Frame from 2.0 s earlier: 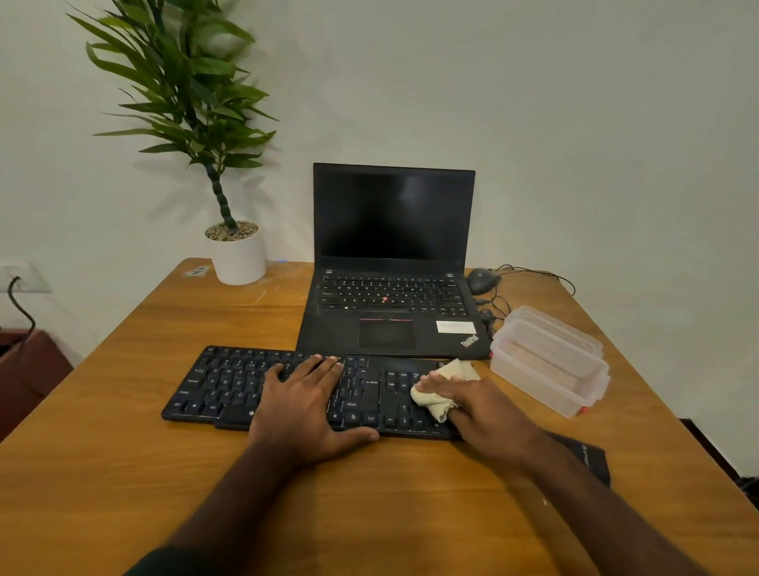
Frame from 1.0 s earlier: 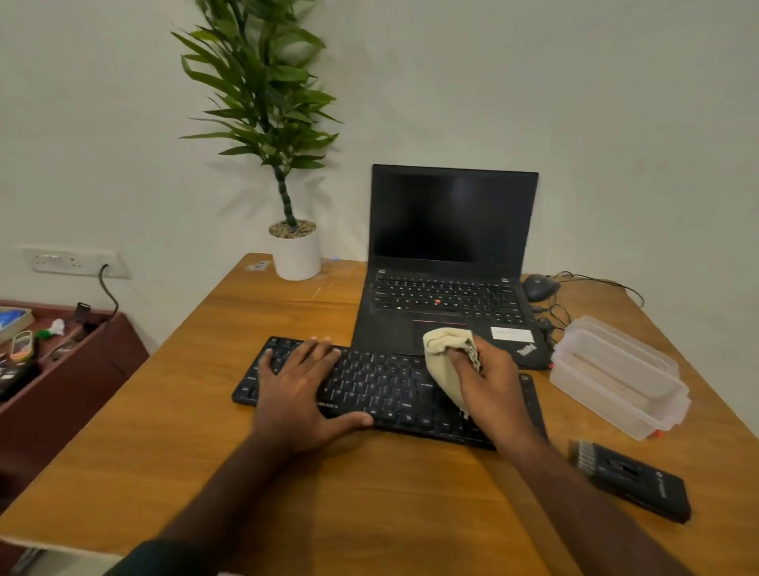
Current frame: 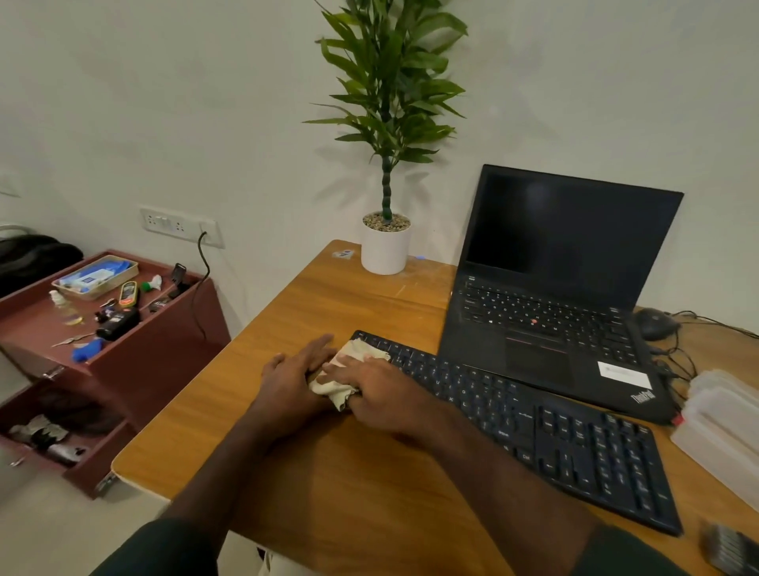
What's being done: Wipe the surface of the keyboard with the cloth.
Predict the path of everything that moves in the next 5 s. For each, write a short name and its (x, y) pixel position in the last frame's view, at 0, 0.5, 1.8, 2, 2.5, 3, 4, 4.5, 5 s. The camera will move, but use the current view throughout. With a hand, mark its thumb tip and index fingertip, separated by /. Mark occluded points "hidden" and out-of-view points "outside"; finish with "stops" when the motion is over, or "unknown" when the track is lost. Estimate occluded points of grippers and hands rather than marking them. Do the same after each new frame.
pale yellow cloth: (346, 369) (380, 371) (403, 370) (402, 388) (476, 456) (551, 390) (647, 417) (583, 460) (671, 399)
left hand: (351, 396)/(335, 333) (357, 406)/(351, 352) (361, 393)/(346, 350) (360, 391)/(347, 349) (364, 390)/(346, 348) (359, 392)/(345, 350) (491, 468)/(466, 391) (524, 469)/(495, 403) (534, 473)/(499, 402)
right hand: (351, 395)/(320, 368) (379, 355)/(367, 351) (415, 373)/(393, 339) (398, 414)/(365, 373) (485, 475)/(455, 474) (566, 368)/(549, 373) (653, 421)/(659, 386) (585, 504)/(542, 457) (671, 404)/(662, 378)

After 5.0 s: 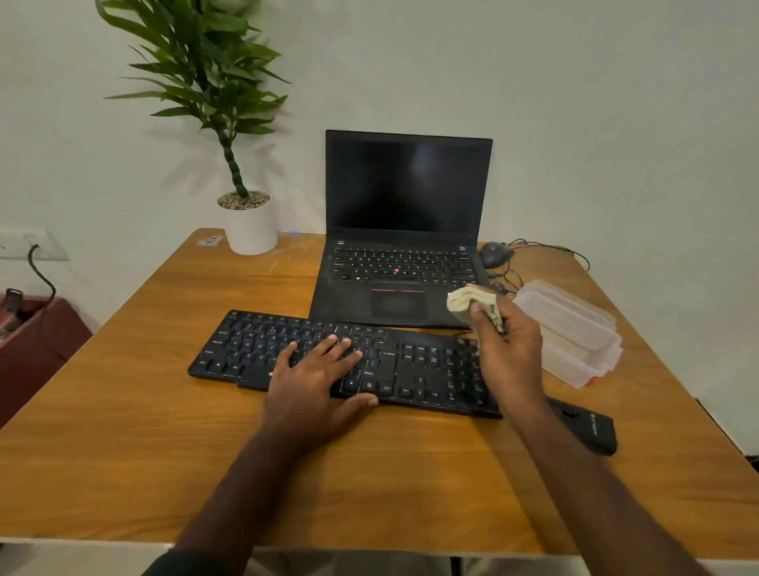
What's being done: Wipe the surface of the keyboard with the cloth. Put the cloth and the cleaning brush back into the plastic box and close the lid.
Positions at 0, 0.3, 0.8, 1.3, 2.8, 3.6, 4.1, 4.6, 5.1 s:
pale yellow cloth: (474, 305) (424, 368) (483, 324) (450, 382) (481, 354) (456, 356) (568, 470) stops
clear plastic box with red clips: (567, 341) (567, 341) (567, 341) (567, 341) (567, 341) (567, 341) (567, 341) (557, 339) (609, 364)
left hand: (377, 393)/(360, 345) (377, 389)/(356, 345) (374, 389)/(355, 343) (373, 386)/(354, 347) (378, 386)/(358, 348) (374, 388)/(355, 347) (384, 412)/(361, 358) (249, 341)/(211, 336) (259, 341)/(226, 350)
right hand: (474, 309)/(468, 290) (409, 393)/(384, 358) (481, 330)/(471, 308) (462, 392)/(434, 376) (503, 331)/(495, 316) (468, 342)/(461, 326) (560, 411)/(579, 404) (582, 368)/(578, 351) (612, 381)/(628, 357)

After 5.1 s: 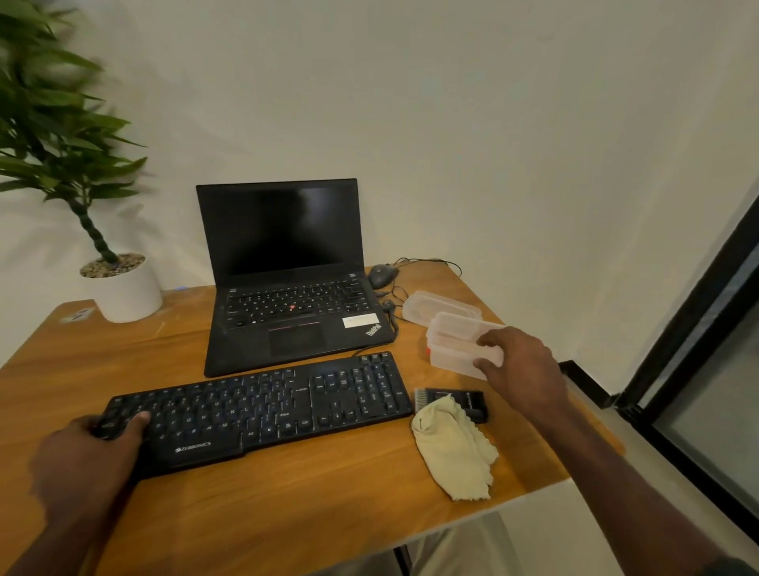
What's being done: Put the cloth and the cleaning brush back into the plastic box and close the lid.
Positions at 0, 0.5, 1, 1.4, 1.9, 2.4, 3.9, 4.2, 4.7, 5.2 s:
black keyboard: (267, 409) (280, 403) (296, 392) (297, 390) (299, 389) (318, 385) (319, 373) stops
pale yellow cloth: (454, 447) (454, 447) (454, 447) (454, 447) (454, 447) (454, 447) (491, 322) (470, 342) (462, 337) (462, 337)
black cleaning brush: (453, 403) (453, 403) (453, 403) (453, 403) (453, 403) (453, 403) (453, 403) (453, 403) (453, 403) (465, 374)
left hand: (146, 410)/(107, 430) (139, 391)/(132, 439) (173, 386)/(164, 421) (212, 454)/(176, 414) (206, 451)/(173, 414) (246, 428)/(204, 370) (420, 329)/(425, 333) (423, 327)/(427, 330) (423, 328)/(427, 331) (409, 315)/(412, 321)
right hand: (472, 362)/(480, 340) (380, 354)/(399, 344) (389, 369)/(409, 339) (396, 402)/(406, 348) (395, 399)/(405, 350) (412, 380)/(418, 351) (493, 315)/(491, 306) (482, 338)/(484, 321) (467, 357)/(471, 350) (442, 380)/(452, 365)

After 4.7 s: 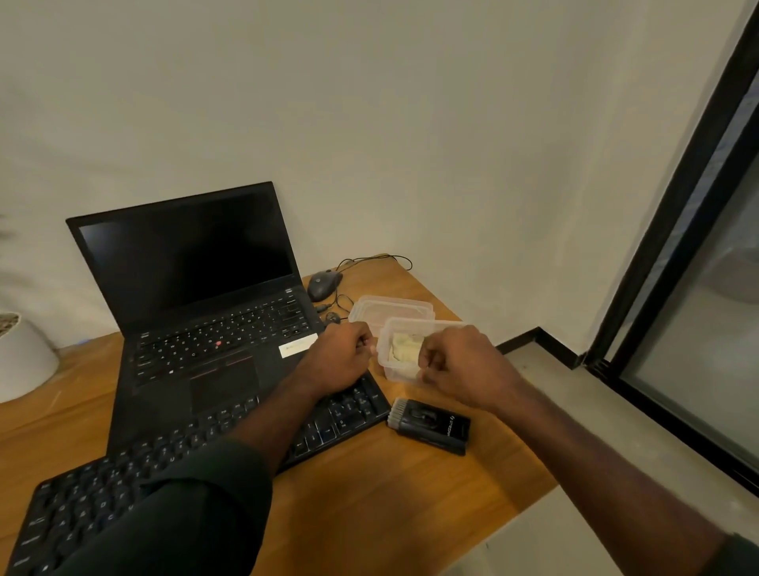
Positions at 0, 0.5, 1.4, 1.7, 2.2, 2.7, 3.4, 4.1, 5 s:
black cleaning brush: (429, 424) (417, 397) (362, 294) (372, 280) (428, 334) (427, 343) stops
clear plastic lid: (390, 314) (390, 314) (390, 314) (390, 314) (390, 314) (390, 314) (391, 312) (428, 282) (431, 335)
left hand: (366, 347)/(371, 350) (346, 338)/(350, 344) (314, 288)/(317, 295) (320, 287)/(324, 292) (358, 315)/(361, 319) (358, 318)/(359, 318) (350, 313)/(351, 312) (385, 284)/(376, 279) (386, 343)/(389, 344)
right hand: (417, 376)/(421, 367) (391, 411)/(402, 386) (356, 276)/(344, 267) (376, 259)/(355, 260) (424, 355)/(429, 320) (419, 318)/(430, 314) (425, 319)/(438, 310) (477, 282)/(479, 278) (475, 338)/(483, 324)

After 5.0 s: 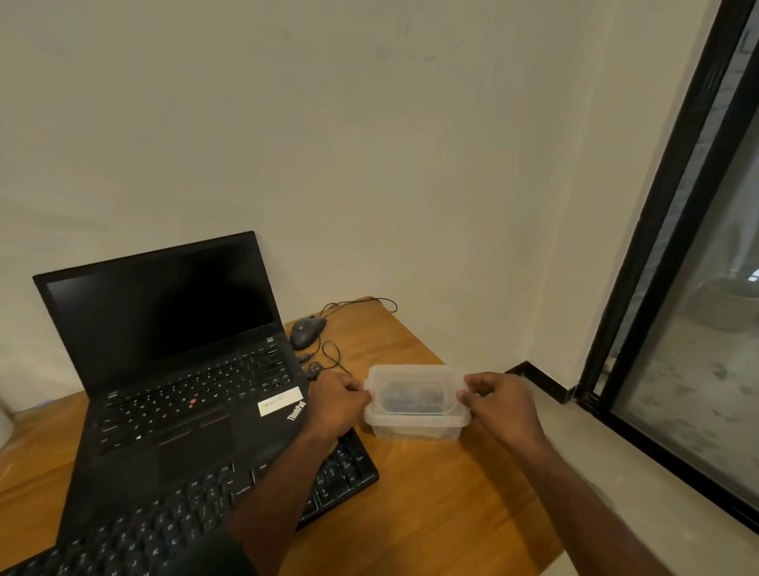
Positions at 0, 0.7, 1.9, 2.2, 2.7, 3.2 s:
black cleaning brush: (414, 399) (414, 399) (414, 399) (409, 386) (373, 324) (353, 314)
clear plastic box with red clips: (416, 411) (415, 406) (414, 405) (410, 397) (376, 336) (357, 326)
clear plastic lid: (415, 391) (416, 386) (415, 386) (410, 378) (372, 313) (352, 303)
left hand: (369, 398)/(372, 400) (369, 390)/(367, 408) (366, 387)/(362, 405) (355, 382)/(364, 401) (332, 337)/(342, 342) (315, 326)/(317, 338)
right hand: (461, 390)/(469, 374) (458, 389)/(460, 397) (454, 386)/(464, 387) (444, 377)/(448, 373) (408, 318)/(412, 308) (387, 310)/(393, 298)

